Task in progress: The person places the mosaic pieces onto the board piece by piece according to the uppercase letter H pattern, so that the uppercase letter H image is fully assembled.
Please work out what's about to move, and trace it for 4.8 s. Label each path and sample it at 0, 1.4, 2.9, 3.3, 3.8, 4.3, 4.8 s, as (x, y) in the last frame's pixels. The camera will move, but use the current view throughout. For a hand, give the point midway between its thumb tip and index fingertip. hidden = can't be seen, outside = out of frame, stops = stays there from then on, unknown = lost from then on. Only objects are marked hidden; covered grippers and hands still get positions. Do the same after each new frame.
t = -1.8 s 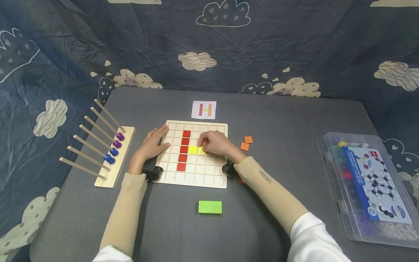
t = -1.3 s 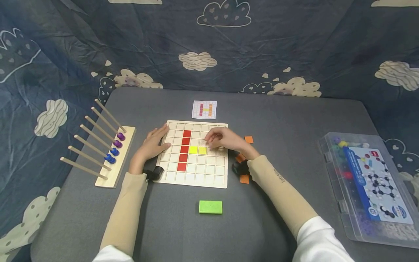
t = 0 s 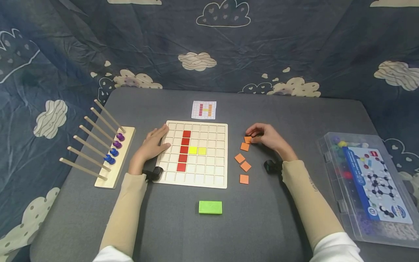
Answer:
orange square mosaic tile: (248, 139) (226, 132) (212, 136) stops
right hand: (254, 137) (232, 129) (237, 133) (252, 136) (253, 140) (250, 145) (249, 145)

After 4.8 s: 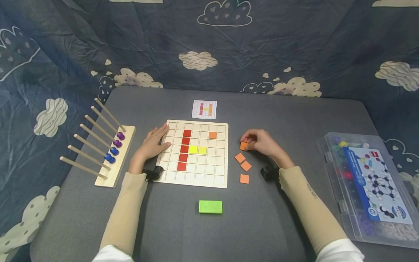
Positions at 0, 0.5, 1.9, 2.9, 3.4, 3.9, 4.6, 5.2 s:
orange square mosaic tile: (244, 146) (225, 141) (212, 143) stops
orange square mosaic tile: (240, 158) (240, 158) (240, 158) (240, 158) (239, 157) (240, 156) (217, 151) (211, 151)
right hand: (249, 145) (230, 139) (231, 138) (246, 152) (245, 155) (246, 154) (223, 147) (220, 147)

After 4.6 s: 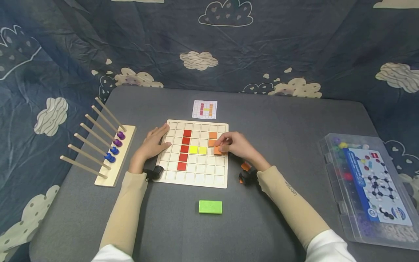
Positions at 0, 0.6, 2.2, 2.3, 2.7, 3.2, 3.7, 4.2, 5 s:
orange square mosaic tile: (245, 166) (245, 166) (245, 166) (246, 167) (246, 167) (244, 166) (224, 160) (211, 160) (211, 160)
right hand: (223, 147) (220, 147) (251, 160) (251, 162) (251, 166) (250, 164) (229, 158) (219, 157) (229, 161)

